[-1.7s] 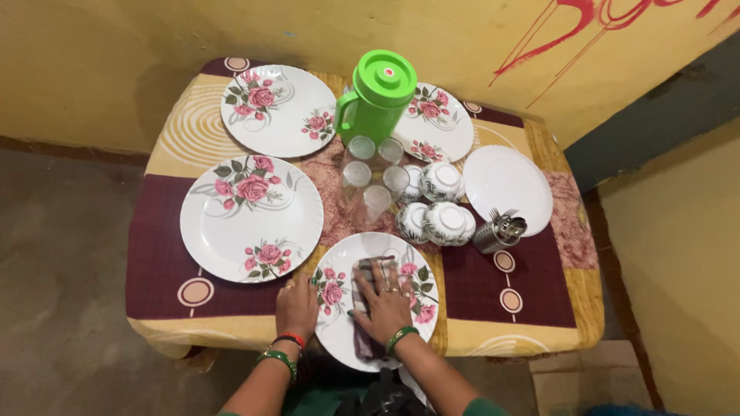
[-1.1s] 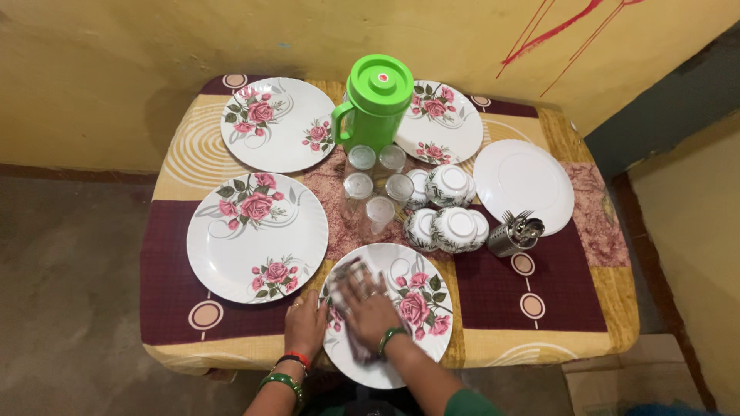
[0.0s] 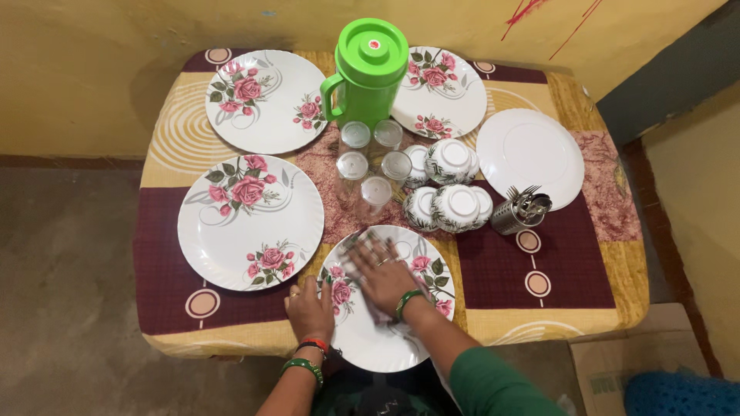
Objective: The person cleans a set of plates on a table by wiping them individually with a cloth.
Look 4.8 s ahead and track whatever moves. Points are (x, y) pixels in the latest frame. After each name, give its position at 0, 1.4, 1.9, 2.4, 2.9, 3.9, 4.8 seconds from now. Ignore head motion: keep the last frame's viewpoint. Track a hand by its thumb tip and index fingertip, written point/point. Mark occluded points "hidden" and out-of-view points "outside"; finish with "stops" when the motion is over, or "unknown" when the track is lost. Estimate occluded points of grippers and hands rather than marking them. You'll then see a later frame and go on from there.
white plate with pink roses: (386, 298) (386, 298) (386, 298) (386, 298) (386, 298) (386, 298) (404, 292)
maroon checked cloth: (377, 275) (415, 269) (379, 319) (386, 269) (406, 318) (434, 324) (440, 322)
left hand: (328, 283)/(319, 287) (326, 282)/(318, 285) (324, 283)/(317, 285) (324, 282)/(320, 283) (321, 282)/(317, 281) (324, 281)/(320, 282) (350, 322)/(327, 279)
right hand: (355, 277)/(351, 250) (395, 268)/(397, 238) (348, 338)/(335, 310) (364, 268)/(358, 237) (385, 332)/(389, 296) (411, 324)/(416, 288) (444, 344)/(427, 331)

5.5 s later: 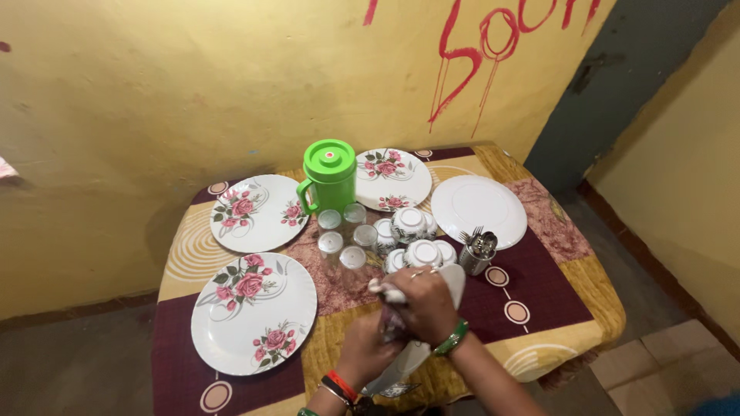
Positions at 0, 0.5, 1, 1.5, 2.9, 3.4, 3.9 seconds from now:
white plate with pink roses: (414, 329) (400, 339) (404, 344) (406, 333) (403, 339) (404, 336) (396, 340)
maroon checked cloth: (393, 309) (422, 295) (458, 324) (398, 312) (451, 305) (459, 321) (413, 293)
left hand: (410, 339)/(401, 325) (398, 348)/(379, 349) (375, 382)/(355, 365) (415, 335)/(406, 322) (395, 351)/(387, 330) (388, 355)/(382, 337) (399, 338)/(392, 308)
right hand: (380, 293)/(383, 288) (420, 264)/(419, 273) (466, 294)/(442, 299) (386, 287)/(398, 286) (461, 267)/(453, 281) (465, 286)/(451, 286) (410, 256)/(410, 264)

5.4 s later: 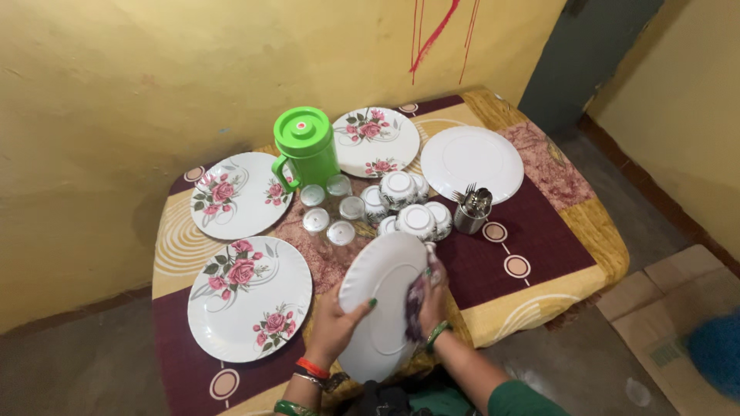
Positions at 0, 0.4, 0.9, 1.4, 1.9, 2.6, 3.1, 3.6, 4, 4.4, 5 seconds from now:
maroon checked cloth: (419, 298) (361, 290) (414, 306) (475, 290) (481, 286) (404, 306) (364, 315) (432, 311) (360, 322) (418, 285) (368, 323)
left hand: (373, 303)/(368, 285) (336, 280)/(346, 295) (346, 291)/(347, 287) (402, 338)/(410, 315) (395, 388)/(412, 360) (333, 312)/(330, 308) (330, 309)/(329, 313) stops
right hand: (424, 272)/(429, 259) (349, 304)/(351, 263) (411, 298)/(423, 272) (501, 280)/(483, 272) (501, 273)/(490, 274) (394, 326)/(383, 289) (358, 335)/(340, 311) (417, 327)/(417, 293) (349, 350)/(340, 326) (405, 297)/(399, 272) (360, 352)/(346, 326)

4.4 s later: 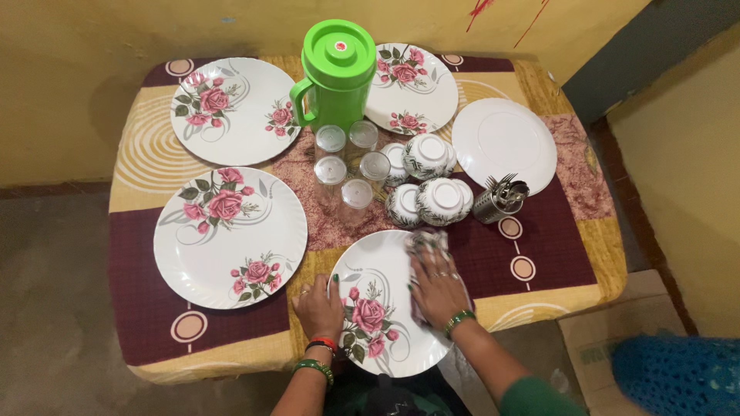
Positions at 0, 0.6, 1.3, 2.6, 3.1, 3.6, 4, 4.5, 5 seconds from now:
white plate with pink roses: (397, 303) (397, 303) (397, 303) (445, 283) (418, 291) (444, 295) (443, 303) (432, 290) (443, 307)
maroon checked cloth: (430, 275) (370, 304) (445, 332) (436, 291) (464, 265) (422, 314) (484, 278) (426, 293) (477, 299)
left hand: (334, 280)/(330, 281) (332, 279)/(332, 283) (336, 278)/(331, 280) (417, 305)/(427, 290) (380, 330)/(385, 318) (414, 324)/(416, 316) (410, 346)/(412, 323) (376, 301)/(388, 288) (381, 326)/(395, 317)
right hand: (414, 285)/(412, 255) (356, 333)/(346, 301) (427, 355)/(432, 314) (414, 300)/(430, 279) (492, 220)/(472, 239) (413, 282)/(429, 282) (523, 216)/(504, 230) (387, 323)/(401, 269) (509, 247)/(491, 220)

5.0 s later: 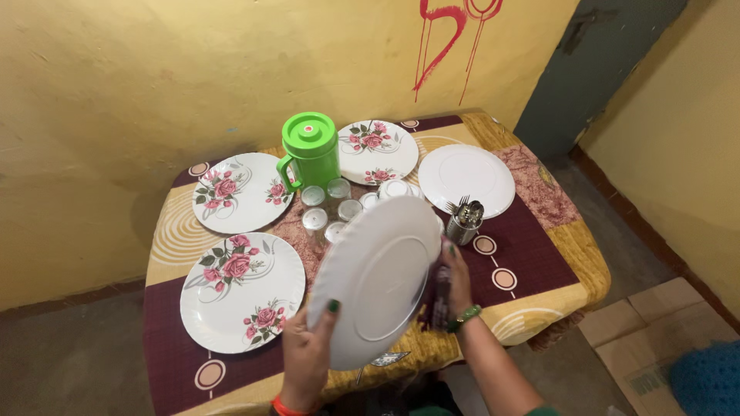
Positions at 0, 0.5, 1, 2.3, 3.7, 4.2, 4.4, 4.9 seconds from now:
white plate with pink roses: (376, 282) (393, 317) (384, 318) (376, 305) (376, 305) (376, 308) (376, 306) (376, 312)
maroon checked cloth: (438, 297) (491, 295) (460, 294) (365, 341) (452, 314) (456, 313) (462, 313) (503, 276)
left hand: (333, 306)/(348, 303) (389, 363)/(401, 345) (379, 387)/(385, 355) (322, 305)/(322, 304) (325, 305)/(324, 309) (327, 305)/(323, 309) (326, 311)/(322, 311) (321, 322)/(312, 321)
right hand: (450, 245)/(437, 229) (518, 271)/(509, 276) (478, 265)/(467, 265) (376, 363)/(351, 349) (458, 321)/(454, 291) (459, 320)/(456, 292) (464, 312)/(461, 287) (513, 263)/(504, 250)

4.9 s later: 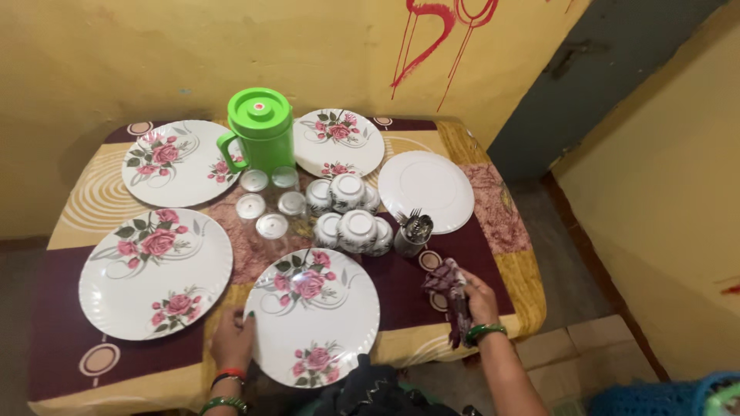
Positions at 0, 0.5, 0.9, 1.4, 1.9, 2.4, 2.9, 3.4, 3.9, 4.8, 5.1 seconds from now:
white plate with pink roses: (312, 317) (317, 317) (317, 306) (303, 302) (292, 301) (288, 307) stops
maroon checked cloth: (451, 297) (500, 289) (480, 268) (476, 268) (478, 269) (475, 277) (473, 270) (461, 243) (459, 231) (454, 221) (442, 216)
white plate with plain ringed underside: (425, 192) (425, 192) (425, 192) (425, 192) (425, 192) (425, 192) (425, 192) (425, 192) (429, 183) (429, 180) (428, 175)
left hand: (252, 318)/(244, 314) (276, 354)/(256, 362) (272, 351)/(260, 355) (250, 338)/(238, 337) (239, 330)/(226, 328) (311, 321)/(287, 305) (403, 313)/(399, 296) (417, 312)/(408, 296) (416, 314)/(408, 301) (408, 311)/(401, 306) (407, 309)/(401, 305)
right hand: (463, 285)/(457, 270) (502, 252)/(489, 270) (475, 233)/(465, 247) (474, 234)/(461, 249) (472, 234)/(463, 248) (476, 244)/(466, 250) (470, 241)/(463, 243) (466, 216)/(465, 225) (467, 206)/(463, 210) (462, 197)/(458, 201) (451, 194)/(446, 196)

